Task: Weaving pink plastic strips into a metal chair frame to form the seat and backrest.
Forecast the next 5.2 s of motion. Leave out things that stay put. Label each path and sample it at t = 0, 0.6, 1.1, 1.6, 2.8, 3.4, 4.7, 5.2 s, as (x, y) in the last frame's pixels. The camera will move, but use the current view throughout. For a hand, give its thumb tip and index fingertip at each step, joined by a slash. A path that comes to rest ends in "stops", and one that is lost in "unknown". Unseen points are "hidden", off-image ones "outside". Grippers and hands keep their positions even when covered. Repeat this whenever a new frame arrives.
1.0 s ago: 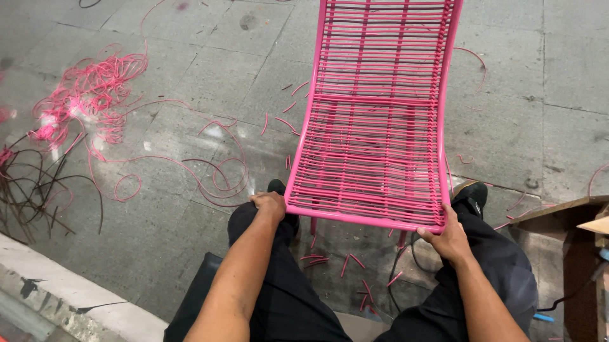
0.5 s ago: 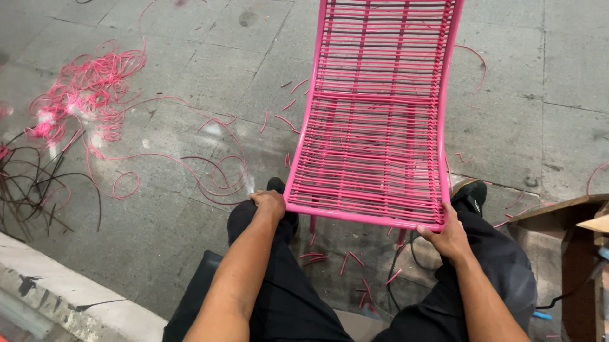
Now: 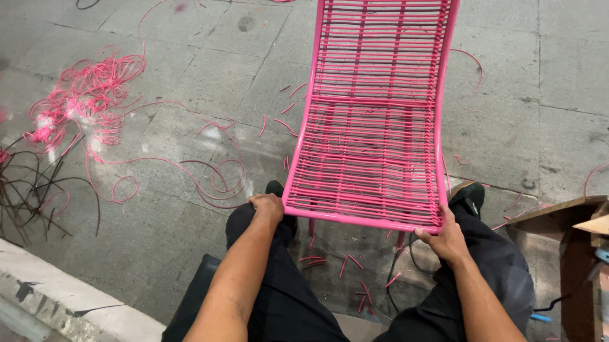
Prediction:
left hand: (276, 213)/(272, 205) (276, 213)/(275, 208) (274, 213)/(275, 208) (275, 214)/(275, 208) (274, 216)/(274, 209) (271, 216)/(271, 210) (272, 213)/(272, 211) (324, 203)/(321, 184)
right hand: (416, 232)/(443, 204) (415, 233)/(442, 204) (415, 233)/(442, 204) (415, 233)/(442, 204) (414, 233)/(442, 204) (410, 233)/(436, 204) (413, 233)/(437, 202) (419, 236)/(430, 212)

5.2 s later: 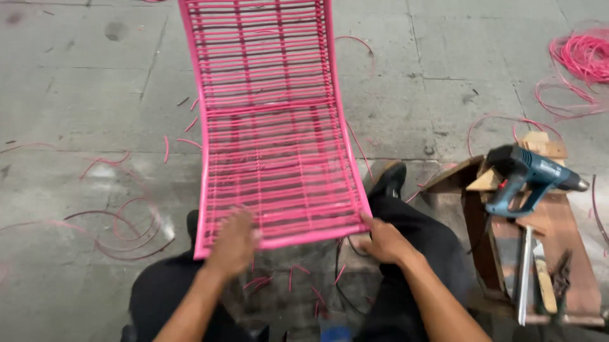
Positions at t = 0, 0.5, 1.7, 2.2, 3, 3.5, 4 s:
long pink plastic strip: (479, 122) (452, 176) (411, 130) (421, 175) (427, 212) (328, 249) (186, 302)
left hand: (255, 236)/(248, 214) (308, 169)/(300, 149) (315, 161)/(309, 141) (332, 211)/(338, 218) (227, 260)/(224, 262) outside (82, 210)/(97, 183)
right hand: (358, 244)/(364, 216) (397, 192)/(401, 188) (405, 119)/(403, 121) (425, 163)/(417, 164) (434, 200)/(432, 186) unknown

